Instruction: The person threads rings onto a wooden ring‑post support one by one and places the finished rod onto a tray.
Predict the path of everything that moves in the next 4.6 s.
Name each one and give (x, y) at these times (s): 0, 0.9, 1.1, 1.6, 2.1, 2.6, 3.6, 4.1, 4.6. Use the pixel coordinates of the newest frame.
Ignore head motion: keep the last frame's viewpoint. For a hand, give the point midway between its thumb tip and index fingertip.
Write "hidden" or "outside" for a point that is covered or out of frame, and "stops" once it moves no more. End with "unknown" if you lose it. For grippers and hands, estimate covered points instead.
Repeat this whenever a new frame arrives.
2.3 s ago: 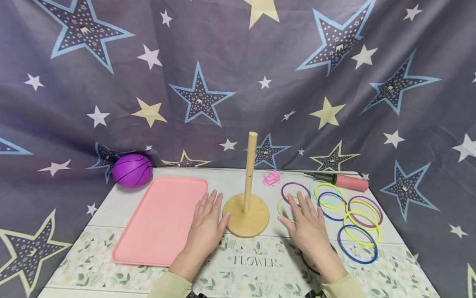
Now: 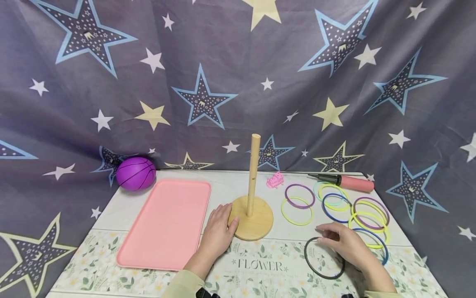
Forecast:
black plastic ring: (324, 258) (325, 258) (325, 259) (323, 258) (311, 245) (303, 220) (274, 172) (264, 157) (256, 154)
right hand: (310, 233) (313, 239) (313, 238) (312, 237) (307, 225) (304, 201) (288, 161) (280, 149) (272, 149)

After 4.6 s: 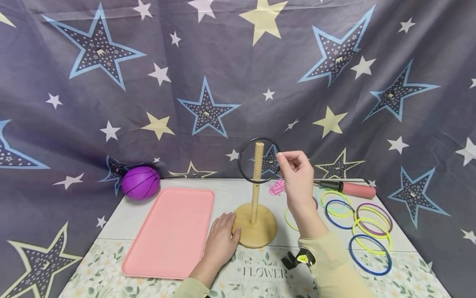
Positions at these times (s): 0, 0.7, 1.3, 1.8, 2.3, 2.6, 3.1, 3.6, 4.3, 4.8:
black plastic ring: (260, 160) (258, 171) (261, 188) (260, 196) (260, 203) (258, 208) (256, 213) (256, 215) (256, 220) (256, 221)
right hand: (275, 155) (271, 166) (272, 183) (271, 191) (269, 198) (267, 202) (265, 207) stops

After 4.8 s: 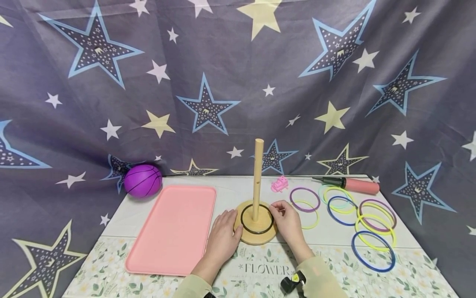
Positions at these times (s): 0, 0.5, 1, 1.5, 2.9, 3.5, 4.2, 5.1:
purple plastic ring: (305, 199) (305, 199) (305, 199) (305, 199) (305, 201) (308, 202) (311, 197) (318, 189)
right hand: (266, 206) (279, 201) (294, 200) (299, 202) (297, 210) (297, 211) (305, 201) (323, 189)

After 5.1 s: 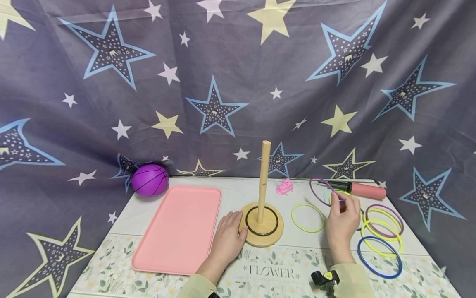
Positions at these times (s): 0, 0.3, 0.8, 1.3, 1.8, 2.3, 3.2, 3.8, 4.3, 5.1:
purple plastic ring: (324, 192) (321, 187) (315, 177) (306, 168) (289, 160) (275, 158) (266, 169) (268, 185) (267, 196) (265, 210)
right hand: (329, 192) (328, 187) (327, 177) (321, 166) (307, 153) (291, 150) (280, 161) (279, 178) (277, 188) (272, 202)

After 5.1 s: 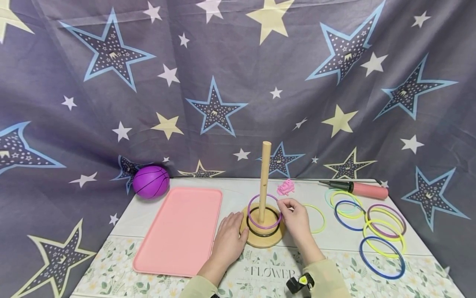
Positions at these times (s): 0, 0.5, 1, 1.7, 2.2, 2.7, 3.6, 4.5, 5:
purple plastic ring: (266, 211) (264, 217) (263, 218) (263, 221) stops
right hand: (273, 202) (271, 207) (270, 209) (271, 210) (282, 205) (301, 203) (317, 206) (313, 210) (309, 214)

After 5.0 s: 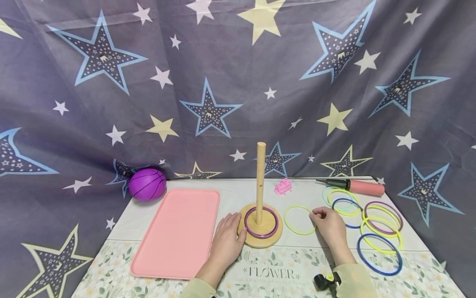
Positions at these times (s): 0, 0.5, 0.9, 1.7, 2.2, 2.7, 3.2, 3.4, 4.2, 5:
yellow-green plastic ring: (300, 220) (300, 223) (302, 225) (304, 220) (306, 215) (303, 205) (296, 189) (294, 182) (273, 161) (262, 165)
right hand: (306, 213) (306, 215) (306, 215) (308, 210) (307, 206) (304, 195) (297, 176) (296, 168) (280, 148) (272, 155)

